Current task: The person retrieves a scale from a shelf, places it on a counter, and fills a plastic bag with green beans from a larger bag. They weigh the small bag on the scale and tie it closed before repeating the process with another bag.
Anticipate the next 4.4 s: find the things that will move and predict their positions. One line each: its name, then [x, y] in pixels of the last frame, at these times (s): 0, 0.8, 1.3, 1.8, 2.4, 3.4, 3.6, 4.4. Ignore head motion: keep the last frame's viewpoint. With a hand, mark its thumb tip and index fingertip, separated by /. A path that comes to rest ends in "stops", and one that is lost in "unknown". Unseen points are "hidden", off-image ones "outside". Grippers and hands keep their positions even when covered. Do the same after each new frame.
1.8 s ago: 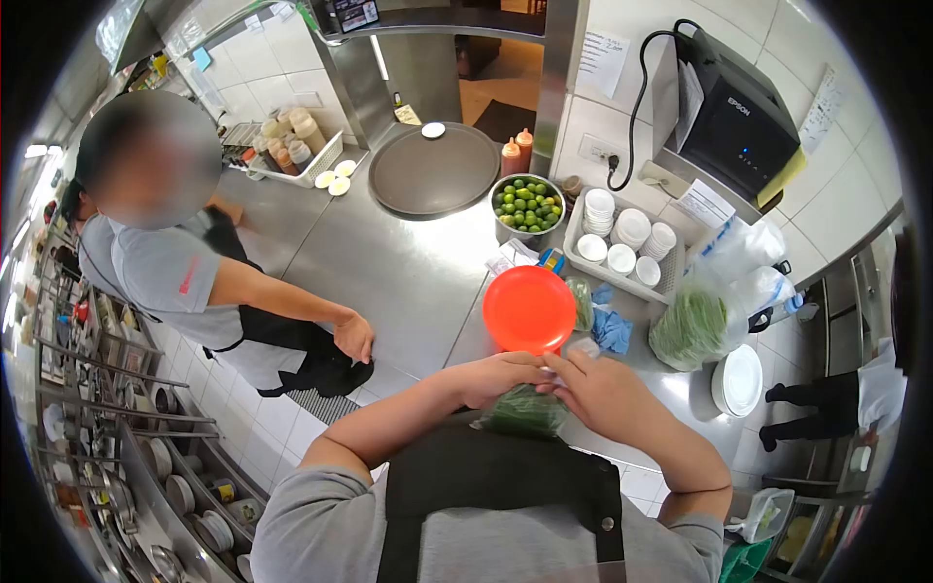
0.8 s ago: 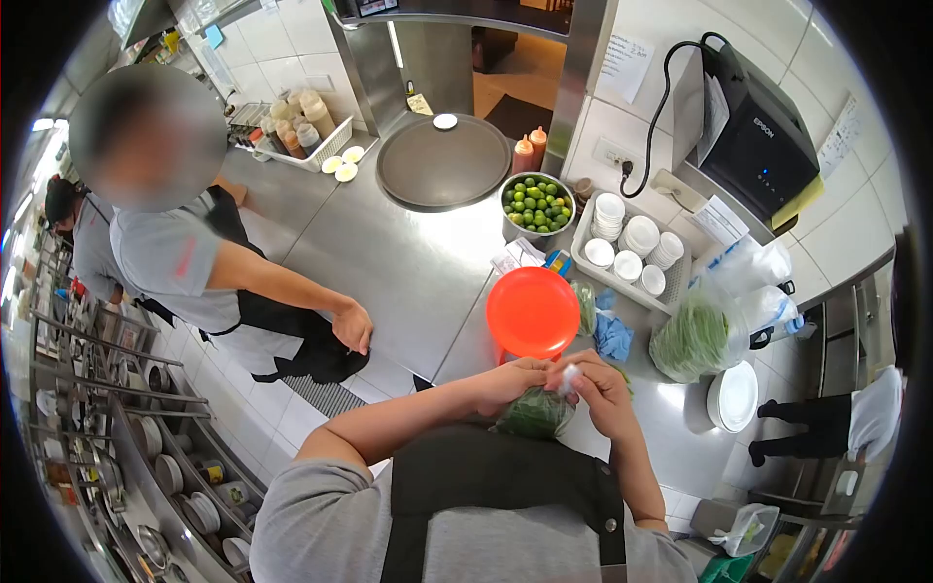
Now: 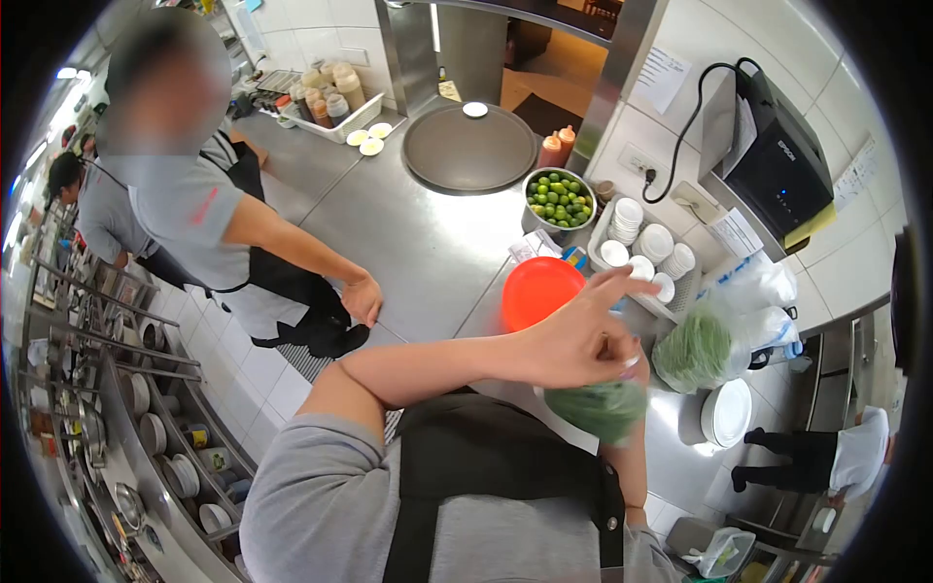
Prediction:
small clear bag of green beans: [599, 404] [564, 284] [559, 298] [558, 301] [557, 305] [565, 289] [571, 299] [650, 299]
left hand: [624, 364]/[619, 359] [562, 272]/[563, 267] [557, 278]/[561, 272] [557, 277]/[554, 269] [552, 280]/[554, 270] [564, 255]/[564, 253] [556, 238]/[557, 236] [563, 278]/[567, 272]
right hand: [634, 332]/[600, 339] [581, 271]/[578, 274] [571, 273]/[573, 263] [568, 281]/[592, 248] [574, 277]/[588, 259] [571, 276]/[582, 269] [566, 280]/[578, 276] [660, 288]/[663, 294]

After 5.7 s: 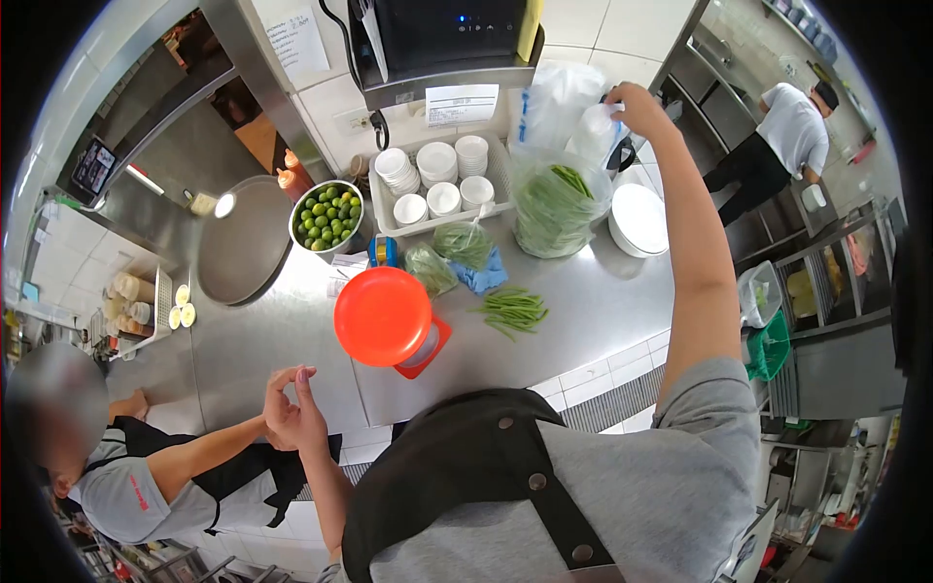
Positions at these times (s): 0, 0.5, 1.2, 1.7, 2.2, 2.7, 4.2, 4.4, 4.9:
thin clear plastic bag: [595, 128] [625, 102] [388, 313] [366, 342] [296, 294] [353, 300] [363, 293] [357, 286] [359, 295]
bunch of loose green beans: [513, 309] [513, 309] [513, 309] [513, 309] [513, 309] [500, 312] [430, 353] [414, 349] [419, 318]
left hand: [300, 370]/[300, 370] [331, 368]/[329, 367] [374, 327]/[346, 260] [355, 346]/[353, 294] [248, 332]/[244, 312] [334, 341]/[331, 303] [395, 354]/[401, 307] [370, 335]/[361, 283] [411, 356]/[413, 302]
right hand: [616, 112]/[612, 103] [672, 47]/[674, 43] [419, 427]/[399, 421] [403, 314]/[385, 304] [471, 290]/[456, 250] [509, 327]/[509, 301] [401, 337]/[408, 349] [402, 344]/[406, 358] [410, 299]/[402, 310]

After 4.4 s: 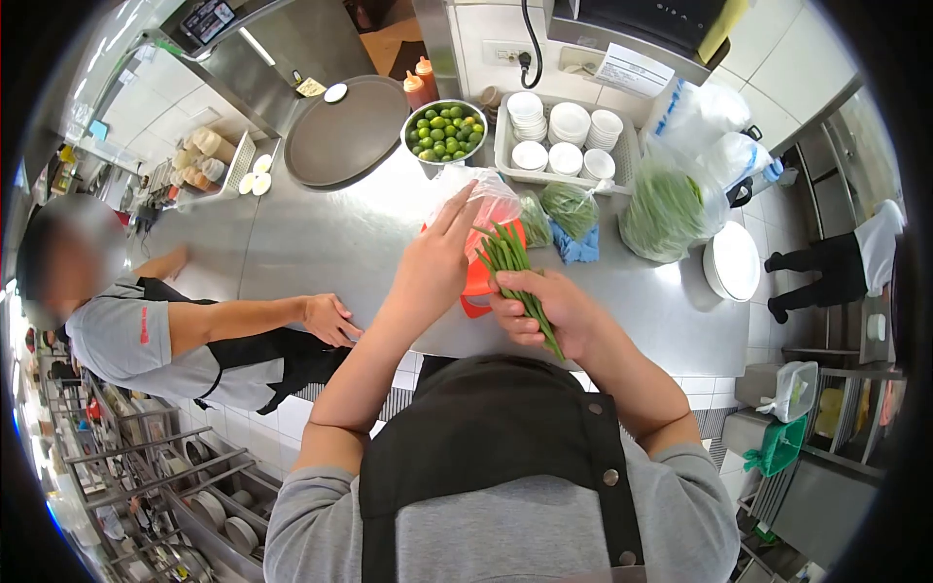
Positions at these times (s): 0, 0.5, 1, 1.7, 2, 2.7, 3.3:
thin clear plastic bag: [472, 200] [472, 209] [535, 230] [507, 215] [494, 213] [462, 188] [493, 243]
bunch of loose green beans: [518, 281] [528, 255] [537, 204] [485, 203] [464, 210] [458, 211] [497, 210]
left hand: [465, 254]/[480, 198] [500, 291]/[527, 236] [547, 321]/[585, 280] [531, 303]/[562, 257] [494, 272]/[515, 212] [424, 212]/[458, 141] [437, 279]/[497, 227]
right hand: [500, 273]/[498, 290] [519, 234]/[507, 242] [520, 191]/[512, 189] [494, 176]/[486, 176] [485, 183]/[465, 187] [558, 215]/[527, 192] [647, 200]/[641, 191]

